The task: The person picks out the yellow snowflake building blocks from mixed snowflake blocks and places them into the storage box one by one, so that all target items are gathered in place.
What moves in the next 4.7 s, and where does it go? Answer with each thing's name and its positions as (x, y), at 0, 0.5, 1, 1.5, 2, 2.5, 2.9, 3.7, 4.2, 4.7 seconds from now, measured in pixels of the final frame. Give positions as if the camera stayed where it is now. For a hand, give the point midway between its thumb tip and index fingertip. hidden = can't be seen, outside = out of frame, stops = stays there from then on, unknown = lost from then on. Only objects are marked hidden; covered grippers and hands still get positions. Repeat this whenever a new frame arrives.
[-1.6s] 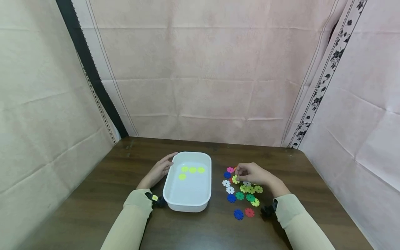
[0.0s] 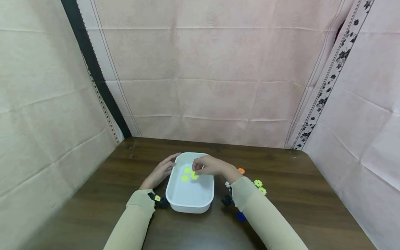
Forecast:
right hand: (193, 173) (193, 173) (192, 173) (193, 173) (191, 172) (193, 170) (202, 166) (236, 168) (258, 178) (257, 180)

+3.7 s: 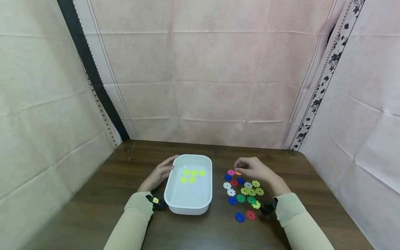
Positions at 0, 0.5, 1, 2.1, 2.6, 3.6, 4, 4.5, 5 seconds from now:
yellow snowflake block: (256, 183) (256, 183) (255, 183) (258, 177) (257, 177) (248, 170) (235, 165) (204, 167) (199, 177)
right hand: (234, 169) (256, 179) (254, 181) (257, 177) (257, 175) (248, 168) (234, 164) (203, 165) (195, 175)

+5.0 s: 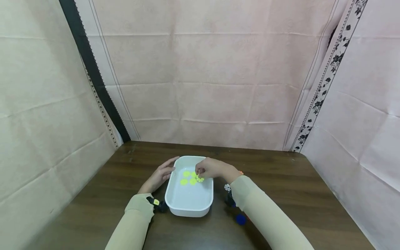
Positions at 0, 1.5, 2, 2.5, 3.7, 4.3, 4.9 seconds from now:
right hand: (196, 176) (196, 177) (193, 175) (193, 174) (220, 167) (246, 180) (257, 192)

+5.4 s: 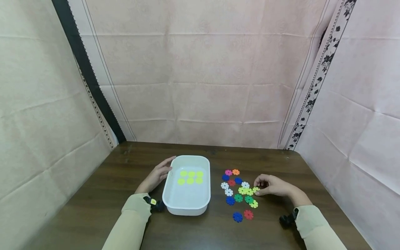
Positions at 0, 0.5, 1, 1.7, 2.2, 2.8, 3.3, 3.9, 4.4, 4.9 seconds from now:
yellow snowflake block: (256, 190) (256, 188) (257, 184) (252, 183) (238, 178) (205, 171) (184, 178) (180, 184) (178, 187) (178, 189)
right hand: (254, 190) (254, 189) (255, 186) (250, 183) (237, 178) (204, 172) (183, 178) (179, 181) (179, 185) (177, 181)

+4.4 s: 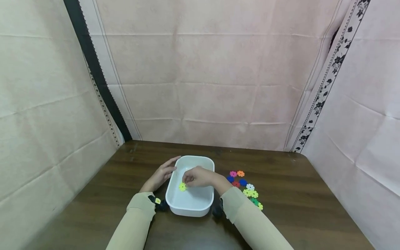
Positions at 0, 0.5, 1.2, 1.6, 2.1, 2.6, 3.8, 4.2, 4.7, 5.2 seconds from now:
right hand: (183, 185) (182, 180) (184, 173) (187, 173) (190, 170) (198, 167) (254, 184) (254, 190) stops

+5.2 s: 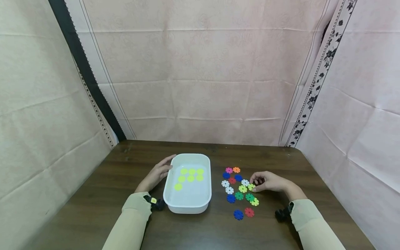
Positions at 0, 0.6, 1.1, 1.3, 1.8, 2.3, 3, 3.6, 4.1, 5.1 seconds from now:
yellow snowflake block: (251, 187) (251, 184) (251, 183) (251, 183) (248, 178) (236, 172) (196, 176) (191, 184) stops
right hand: (250, 187) (251, 183) (250, 181) (250, 181) (248, 176) (235, 170) (193, 173) (189, 179) (189, 177) (212, 164)

